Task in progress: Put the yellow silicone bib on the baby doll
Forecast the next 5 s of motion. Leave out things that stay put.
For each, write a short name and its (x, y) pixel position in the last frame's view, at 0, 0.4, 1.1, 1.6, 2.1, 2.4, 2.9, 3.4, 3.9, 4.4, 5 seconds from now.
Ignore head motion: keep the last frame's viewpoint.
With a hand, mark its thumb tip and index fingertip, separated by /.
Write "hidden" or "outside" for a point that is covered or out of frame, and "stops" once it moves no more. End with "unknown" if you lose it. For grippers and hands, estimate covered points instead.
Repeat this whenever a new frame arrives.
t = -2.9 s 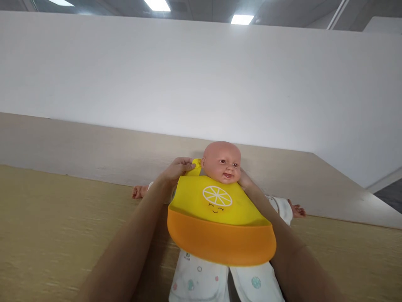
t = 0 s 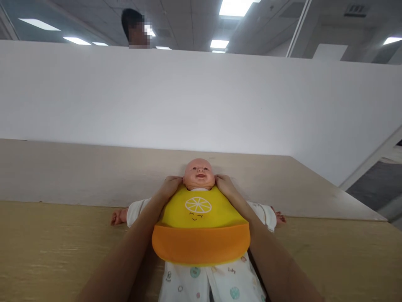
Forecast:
left hand: (184, 181)/(187, 184) (183, 186)/(186, 187) (176, 198)/(181, 198) (176, 197)/(182, 190) (170, 196)/(175, 191) (145, 222)/(154, 210) (144, 227)/(151, 214) (157, 243)/(162, 227) (153, 238)/(160, 223) (162, 252)/(170, 247) (157, 240)/(160, 232)
right hand: (215, 180)/(212, 184) (217, 185)/(213, 181) (222, 201)/(217, 191) (224, 195)/(220, 187) (226, 194)/(221, 188) (246, 212)/(240, 205) (258, 220)/(244, 211) (244, 230)/(235, 212) (247, 229)/(238, 213) (244, 233)/(240, 232) (243, 235)/(239, 235)

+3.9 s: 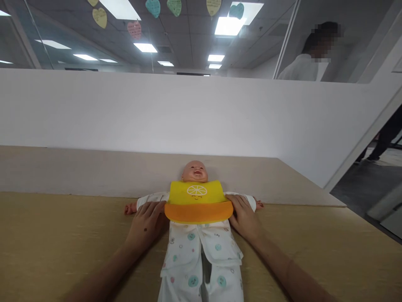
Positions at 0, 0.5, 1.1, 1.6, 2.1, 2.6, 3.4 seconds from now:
left hand: (162, 214)/(166, 204) (168, 224)/(174, 222) (164, 217)/(166, 213) (152, 205)/(154, 197) (150, 200)/(150, 200) (149, 200)/(150, 199) (177, 173)/(182, 174)
right hand: (231, 209)/(225, 198) (230, 213)/(228, 214) (229, 215)/(226, 216) (241, 202)/(238, 198) (243, 199)/(241, 201) (243, 199)/(240, 198) (216, 176)/(209, 176)

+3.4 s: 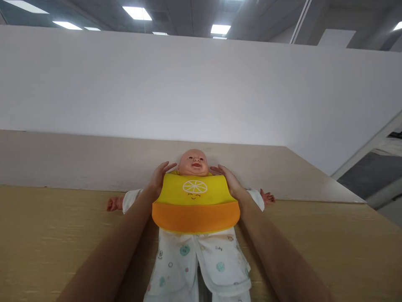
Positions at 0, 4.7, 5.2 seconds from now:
yellow silicone bib with orange pocket: (195, 202) outside outside
baby doll in white pajamas: (196, 235) hidden outside
left hand: (171, 164)/(178, 165) outside/(160, 280) outside/(166, 293)

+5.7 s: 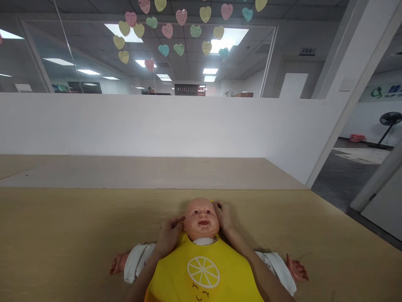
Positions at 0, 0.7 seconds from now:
right hand: (213, 204)/(214, 211) (222, 198)/(222, 193)

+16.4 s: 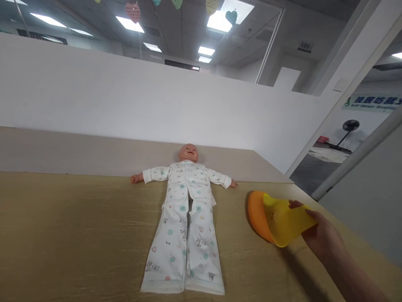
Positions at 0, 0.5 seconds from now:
yellow silicone bib with orange pocket: (278, 219) (297, 245)
right hand: (304, 209)/(294, 205) (324, 182)/(293, 176)

